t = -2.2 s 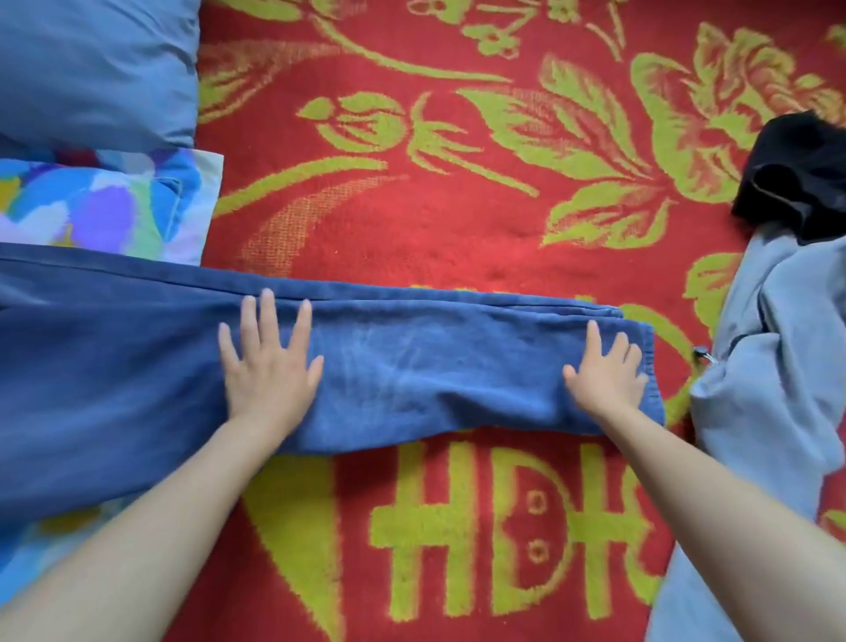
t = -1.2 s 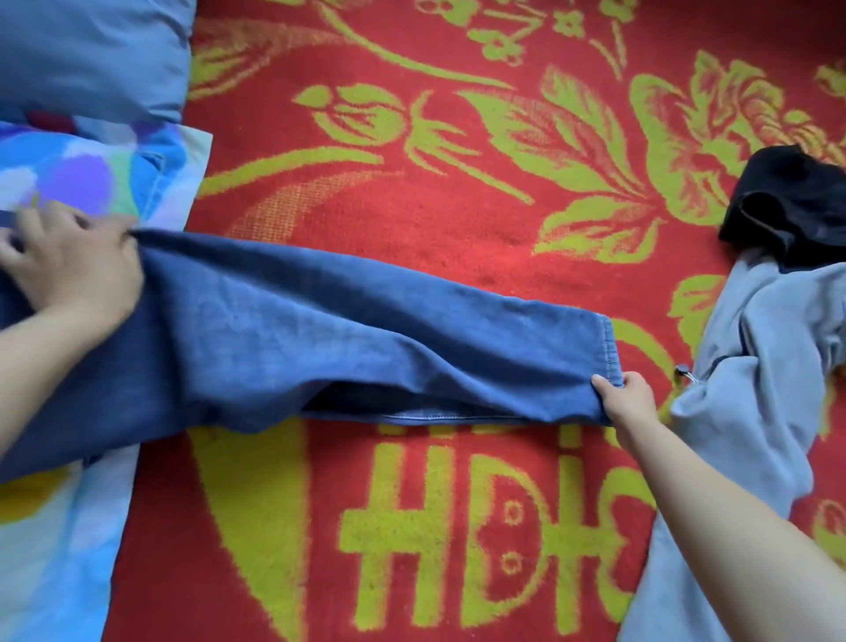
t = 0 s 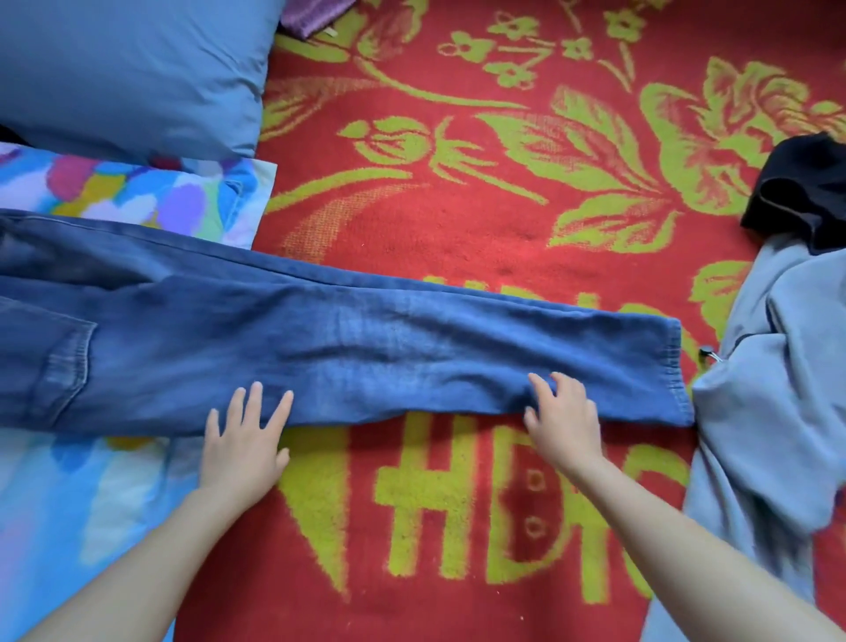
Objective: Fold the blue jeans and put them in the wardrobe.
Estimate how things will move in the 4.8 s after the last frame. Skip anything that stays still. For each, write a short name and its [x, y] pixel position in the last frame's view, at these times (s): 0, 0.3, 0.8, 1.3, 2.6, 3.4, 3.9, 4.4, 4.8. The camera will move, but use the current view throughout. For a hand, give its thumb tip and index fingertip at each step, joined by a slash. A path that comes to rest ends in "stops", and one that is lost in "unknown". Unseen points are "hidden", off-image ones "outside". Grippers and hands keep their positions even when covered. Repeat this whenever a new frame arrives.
blue jeans: [271, 344] [271, 344] [271, 344] [293, 335] [275, 324] [275, 324] [305, 324] [310, 331] [316, 327]
left hand: [291, 438]/[286, 380] [208, 455]/[187, 398] outside outside [55, 308]/[44, 269] [360, 437]/[376, 380] [413, 419]/[429, 369] [423, 428]/[439, 375] [425, 389]/[428, 354]
right hand: [530, 402]/[536, 367] [415, 412]/[418, 379] [225, 395]/[238, 353] [135, 324]/[148, 274] [221, 348]/[243, 316] [582, 450]/[614, 425] [632, 404]/[682, 406] [651, 403]/[668, 404] [666, 378]/[674, 376]

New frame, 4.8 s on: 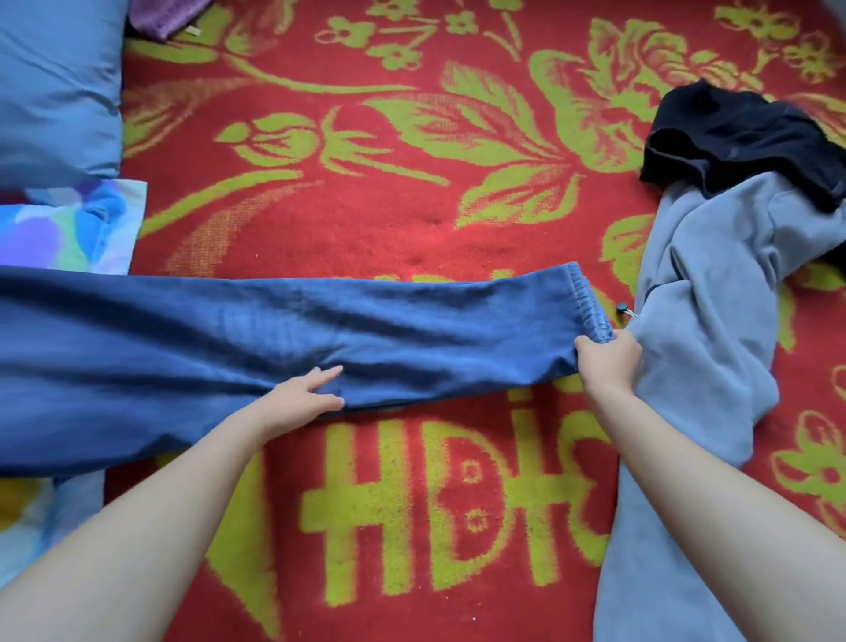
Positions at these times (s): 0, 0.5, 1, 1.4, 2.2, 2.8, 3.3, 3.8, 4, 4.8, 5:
blue jeans: [238, 351] [133, 355] [156, 372] [141, 372] [292, 377] [231, 368] [228, 377] [320, 347] [264, 382] [277, 421] [281, 422]
left hand: [342, 399]/[344, 361] [102, 343]/[183, 352] [230, 412]/[217, 379] [220, 433]/[208, 360] [406, 486]/[405, 425] [176, 413]/[182, 404] [211, 485]/[203, 413] [302, 496]/[275, 433] [171, 613]/[186, 598] [169, 584]/[190, 437] [182, 562]/[200, 436]
right hand: [582, 343]/[590, 339] [175, 430]/[197, 376] [340, 400]/[351, 358] [373, 369]/[427, 347] [584, 329]/[598, 339] [297, 400]/[312, 363] [378, 423]/[409, 401] [92, 344]/[103, 225] [21, 469]/[54, 407] [308, 527]/[246, 478] [306, 502]/[237, 454]

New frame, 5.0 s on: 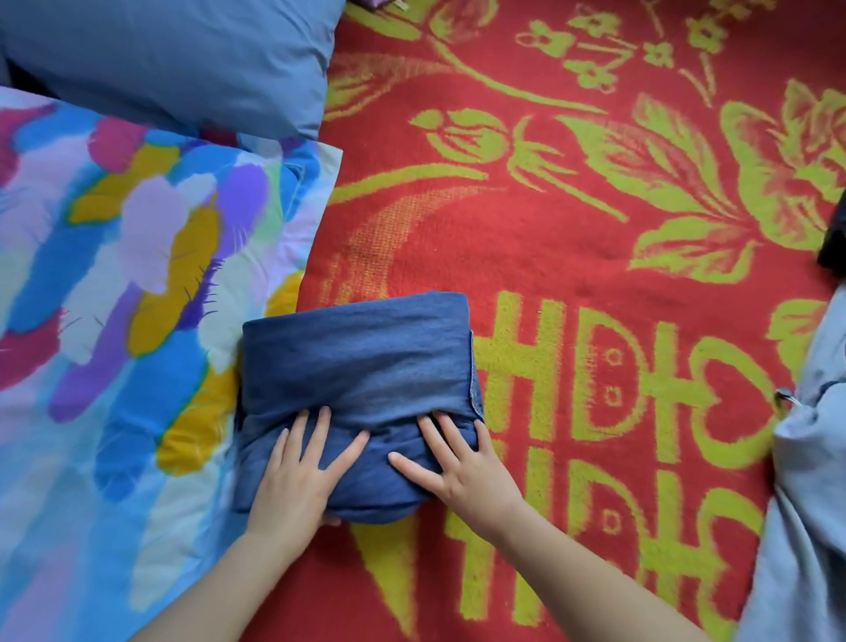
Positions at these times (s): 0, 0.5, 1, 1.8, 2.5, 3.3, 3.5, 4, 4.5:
blue jeans: [360, 401] [381, 381] [209, 439] outside hidden outside outside outside outside
left hand: [323, 537]/[368, 420] [304, 479]/[346, 434] outside unknown
right hand: [452, 511]/[401, 447] [483, 464]/[413, 431] outside unknown

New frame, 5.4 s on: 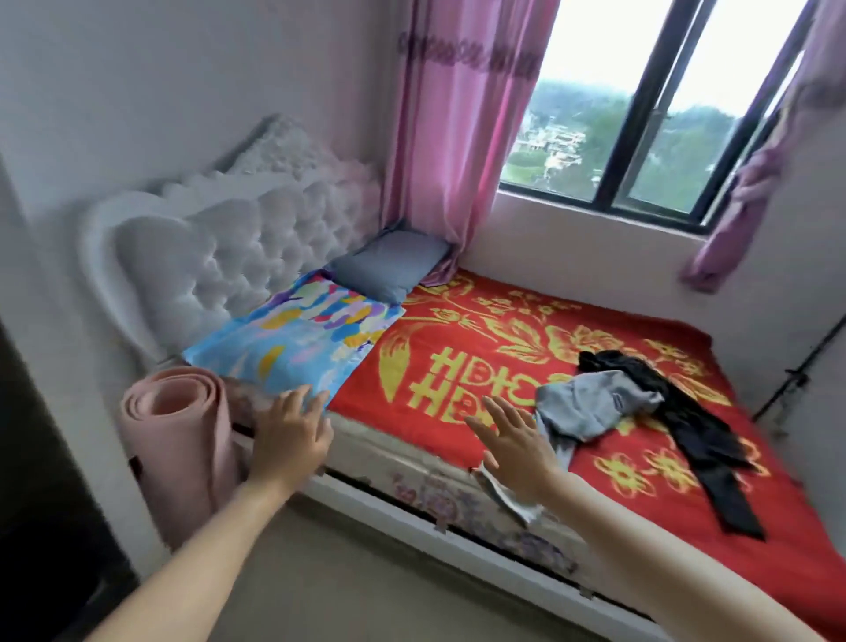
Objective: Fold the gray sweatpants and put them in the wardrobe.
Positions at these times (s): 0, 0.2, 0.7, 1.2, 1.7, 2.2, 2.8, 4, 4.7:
gray sweatpants: [582, 410] [582, 410] [582, 410] [582, 410] [582, 410] [582, 410] [574, 416] [572, 349] [515, 390]
left hand: [326, 423]/[318, 410] [456, 454]/[458, 423] [523, 412]/[524, 393] [476, 362]/[477, 350] [502, 367]/[498, 361] [528, 375]/[518, 372] [536, 379]/[528, 378] [509, 357]/[508, 361] [464, 374]/[465, 369]
right hand: [482, 450]/[466, 409] [639, 550]/[622, 486] [685, 510]/[680, 471] [589, 443]/[596, 422] [592, 422]/[602, 412] [583, 411]/[595, 412] [576, 407]/[591, 419] [560, 346]/[560, 352] [545, 405]/[547, 412]

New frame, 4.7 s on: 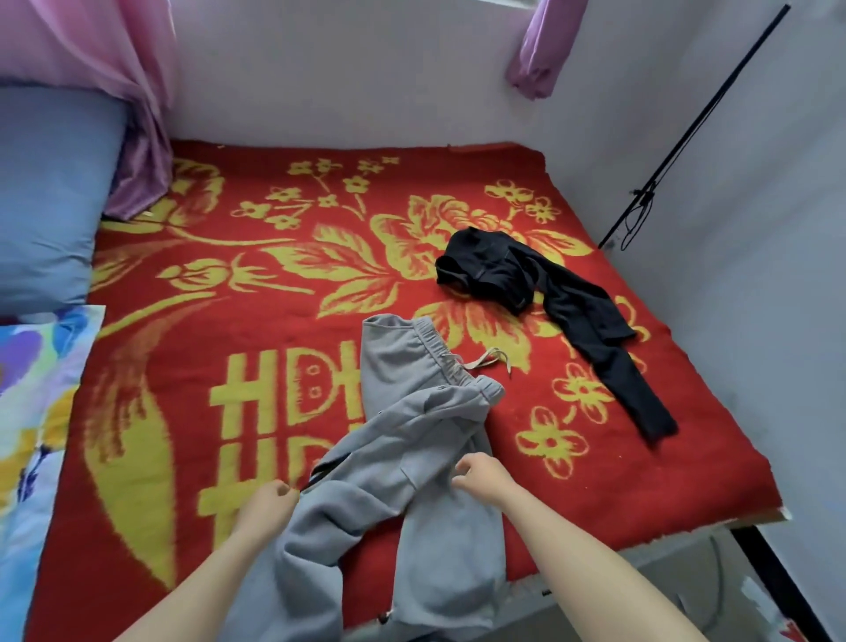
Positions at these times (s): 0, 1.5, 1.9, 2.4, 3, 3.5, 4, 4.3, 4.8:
gray sweatpants: [397, 477] [415, 446] [454, 352] [438, 267] [452, 325] [395, 388] [359, 420] [376, 412] [383, 385]
left hand: [288, 497]/[285, 508] [335, 457]/[342, 460] [385, 278]/[325, 218] [406, 37]/outside [314, 214]/[309, 188] [313, 298]/[336, 273] [282, 289]/[272, 242] [326, 273]/[314, 270] [343, 214]/[337, 205]
right hand: [456, 479]/[460, 479] [474, 327]/[476, 306] [499, 162]/[516, 114] unknown

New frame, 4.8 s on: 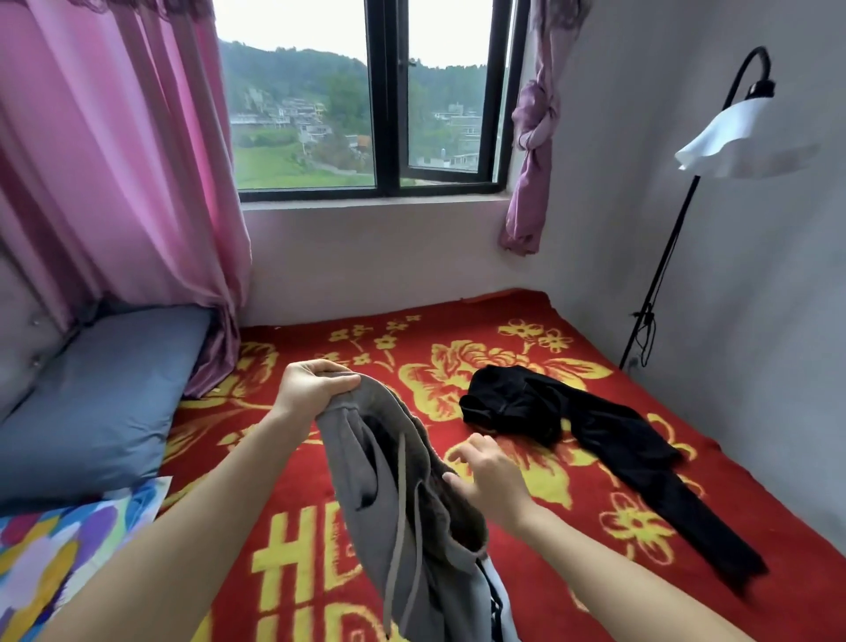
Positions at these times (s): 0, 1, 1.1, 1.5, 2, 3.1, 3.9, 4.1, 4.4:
gray sweatpants: [410, 529] [422, 504] [446, 462] [419, 445] [390, 612] outside outside outside outside
left hand: [360, 382]/[355, 377] [317, 395]/[308, 383] [323, 362]/[320, 353] [300, 365]/[292, 362] [306, 619]/[295, 628] outside outside outside outside/[237, 640]
right hand: [446, 469]/[452, 454] [495, 345]/[483, 338] [499, 262]/[485, 257] [470, 242]/[452, 234] [456, 470]/[440, 470] [159, 618]/[159, 580] outside outside [418, 611]/[414, 618]

